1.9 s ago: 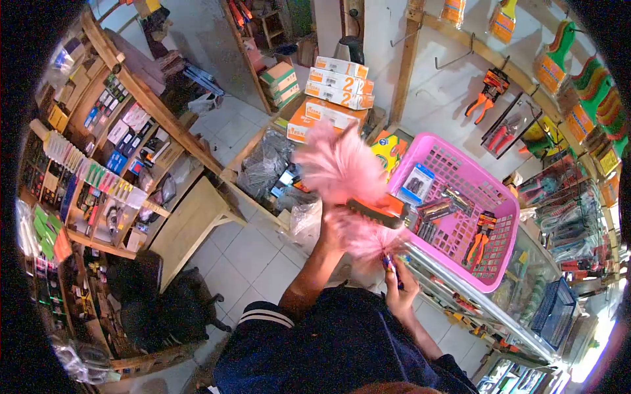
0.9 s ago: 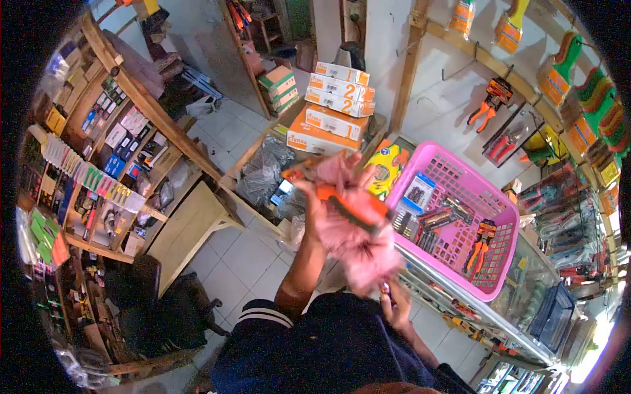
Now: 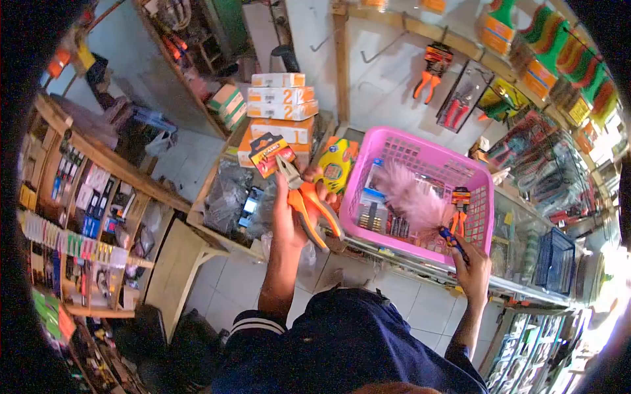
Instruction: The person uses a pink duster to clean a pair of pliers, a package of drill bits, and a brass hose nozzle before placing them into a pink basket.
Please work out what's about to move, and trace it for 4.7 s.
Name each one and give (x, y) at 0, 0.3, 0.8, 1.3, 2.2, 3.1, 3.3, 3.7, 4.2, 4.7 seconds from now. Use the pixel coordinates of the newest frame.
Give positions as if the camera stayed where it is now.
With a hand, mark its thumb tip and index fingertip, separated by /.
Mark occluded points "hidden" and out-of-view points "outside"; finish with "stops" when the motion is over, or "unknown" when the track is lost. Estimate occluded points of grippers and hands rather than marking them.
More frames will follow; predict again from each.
pink feather duster: (418, 201) (424, 204) (433, 205) (433, 205) (433, 205) (433, 205) (433, 205) (433, 205) (432, 207) (483, 241)
orange-handled pliers on a card: (297, 189) (352, 199) (410, 210) (440, 172) (437, 123) (430, 100) (431, 84) (430, 80) stops
left hand: (275, 176)/(303, 166) (338, 188)/(367, 191) (401, 188)/(428, 201) (435, 164)/(434, 148) (436, 107)/(433, 101) (429, 91)/(424, 90) (430, 78)/(427, 75) (422, 77)/(420, 72) (434, 122)/(433, 119) (461, 223)/(464, 219)
right hand: (455, 250)/(460, 236) (460, 252)/(465, 236) (422, 248)/(421, 228) (414, 206)/(424, 181) (420, 150)/(424, 140) (418, 118)/(421, 110) (420, 98)/(421, 98) (427, 95)/(427, 96) (455, 241)/(460, 228) (498, 286)/(504, 269)

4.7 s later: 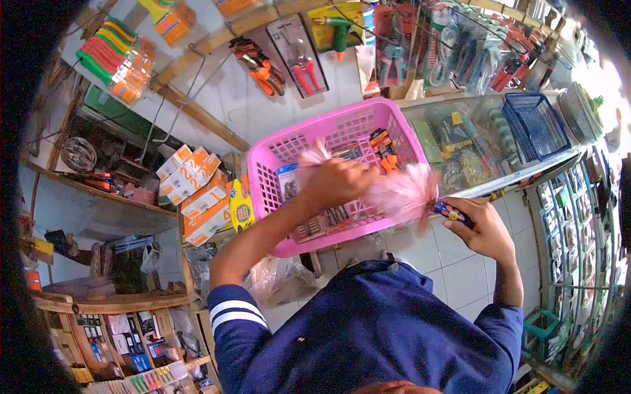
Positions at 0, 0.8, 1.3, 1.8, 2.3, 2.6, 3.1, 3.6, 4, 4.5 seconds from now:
pink feather duster: (390, 192) (463, 178) (458, 171) (446, 172) (435, 167) (409, 166) (397, 173) (394, 167) (407, 166) (413, 179)
orange-handled pliers on a card: (385, 152) (385, 158) (382, 151) (364, 142) (374, 181) (367, 196) (369, 203) stops
left hand: (367, 182)/(367, 176) (398, 166)/(384, 163) (388, 162)/(390, 163) (356, 150)/(381, 142) (376, 195)/(383, 192) (372, 196)/(382, 199) (375, 202)/(387, 207) (376, 202)/(384, 208) (378, 200)/(387, 207) (367, 193)/(385, 202)
right hand: (449, 224)/(446, 200) (493, 233)/(495, 221) (481, 229)/(480, 218) (471, 229)/(469, 219) (474, 224)/(466, 213) (457, 218)/(453, 202) (456, 210)/(454, 191) (453, 203)/(449, 184) (460, 210)/(457, 193) (466, 218)/(464, 202)

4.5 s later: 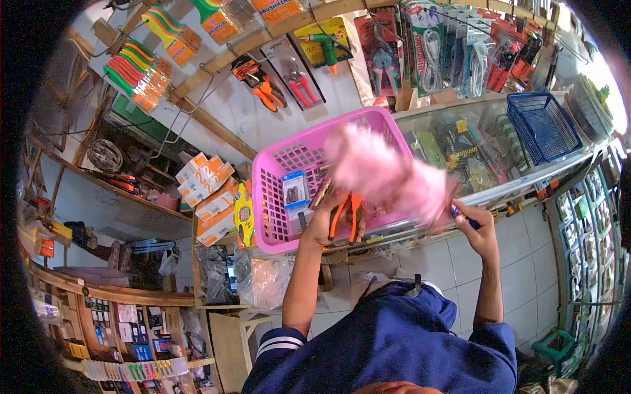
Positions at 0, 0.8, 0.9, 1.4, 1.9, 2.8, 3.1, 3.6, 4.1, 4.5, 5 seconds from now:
pink feather duster: (394, 179) (389, 191) (403, 170) (411, 198) (406, 189) (383, 203) (383, 207) (382, 207) (386, 189) (386, 204) (396, 217)
orange-handled pliers on a card: (349, 201) (346, 212) (345, 190) (345, 190) (348, 204) (351, 192) (357, 169) (358, 165) (340, 208) (345, 194) (333, 180)
left hand: (341, 190)/(363, 201) (317, 180)/(349, 201) (318, 178)/(343, 208) (318, 174)/(360, 195) (326, 175)/(358, 205) (321, 186)/(343, 175) (324, 191)/(347, 182) (320, 189)/(339, 178) (304, 185)/(352, 180) (298, 184)/(340, 175) (323, 187)/(331, 173)
right hand: (455, 221)/(453, 204) (454, 220)/(451, 203) (456, 220)/(455, 203) (475, 227)/(473, 210) (470, 229)/(467, 212) (452, 232)/(449, 215) (446, 231)/(444, 214) (447, 228)/(444, 211) (448, 224)/(445, 208) (451, 235)/(448, 218) (458, 254)/(456, 232)

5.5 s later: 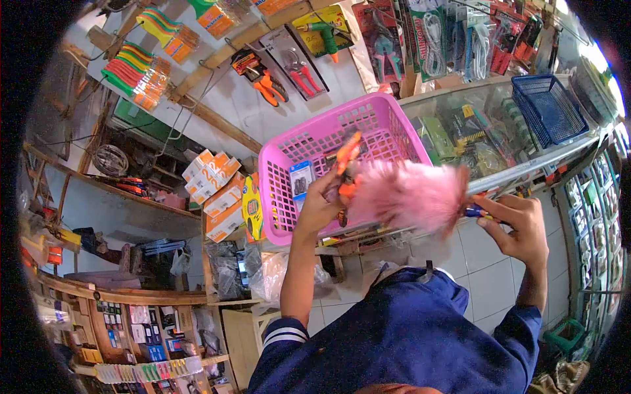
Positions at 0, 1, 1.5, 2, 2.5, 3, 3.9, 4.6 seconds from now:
pink feather duster: (412, 196) (397, 190) (386, 205) (385, 200) (385, 202) (385, 191) (377, 180) (376, 173)
orange-handled pliers on a card: (346, 177) (347, 164) (345, 165) (344, 161) (351, 162) (340, 149) (326, 137) (325, 133)
left hand: (355, 195)/(348, 164) (346, 162)/(354, 162) (346, 169)/(354, 162) (350, 172)/(353, 156) (356, 171)/(360, 155) (344, 153)/(347, 142) (328, 140)/(332, 131) (326, 138)/(334, 127)
right hand: (484, 224)/(481, 199) (463, 213)/(457, 194) (461, 212)/(456, 194) (462, 208)/(458, 188) (463, 211)/(459, 190) (462, 203)/(458, 180) (455, 188)/(451, 163) (454, 186)/(448, 161)

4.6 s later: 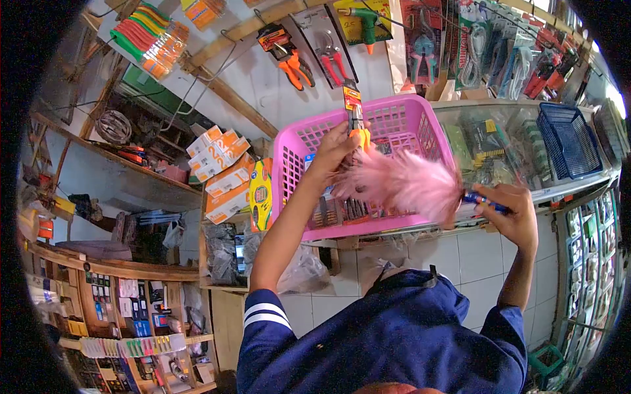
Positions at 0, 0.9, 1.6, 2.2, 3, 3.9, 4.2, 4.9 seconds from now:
pink feather duster: (406, 182) (415, 187) (416, 185) (420, 176) (416, 194) (413, 201) (454, 141) (399, 180)
orange-handled pliers on a card: (357, 130) (356, 136) (354, 137) (352, 134) (354, 137) (356, 137) (344, 143) (362, 132)
left hand: (359, 137)/(366, 124) (361, 137)/(368, 127) (356, 137)/(364, 130) (352, 133)/(364, 129) (355, 129)/(365, 132) (356, 131)/(361, 134) (345, 127)/(351, 138) (353, 138)/(367, 148)
right hand: (482, 210)/(481, 184) (491, 218)/(494, 193) (490, 213)/(492, 189) (489, 216)/(489, 193) (487, 215)/(487, 196) (487, 222)/(486, 204) (507, 210)/(510, 191) (462, 225)/(463, 208)

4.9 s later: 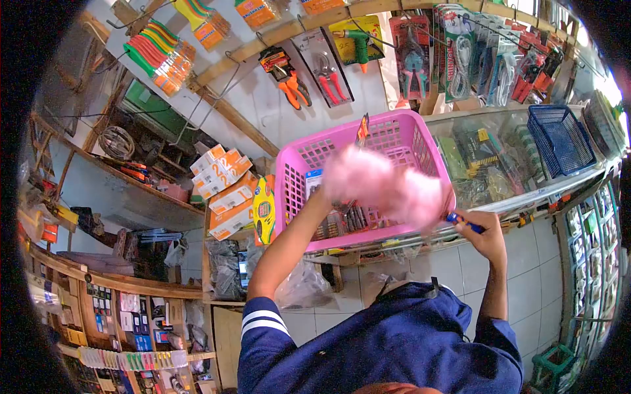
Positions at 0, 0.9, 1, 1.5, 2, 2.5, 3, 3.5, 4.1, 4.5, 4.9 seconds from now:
pink feather duster: (394, 189) (394, 187) (401, 172) (405, 168) (407, 171) (412, 197) (417, 205) (411, 194) (411, 158) (406, 154) (405, 139)
orange-handled pliers on a card: (358, 146) (367, 141) (351, 182) (353, 178) (359, 177) (368, 152) (370, 160) (374, 151) (364, 175) (364, 170) (363, 163)
left hand: (350, 152)/(363, 161) (351, 153)/(365, 162) (353, 155)/(365, 164) (349, 157)/(370, 159) (357, 149)/(375, 151) (353, 148)/(378, 157) (357, 147)/(389, 160) (340, 136)/(387, 150) (334, 138)/(377, 147) stops
right hand: (457, 228)/(456, 212) (457, 225)/(458, 209) (454, 226)/(455, 210) (458, 222)/(460, 205) (461, 221)/(463, 204) (477, 232)/(472, 215) (488, 229)/(481, 215) (478, 222)/(473, 211) (471, 207)/(468, 193) (467, 205)/(465, 191) (462, 196)/(461, 182)

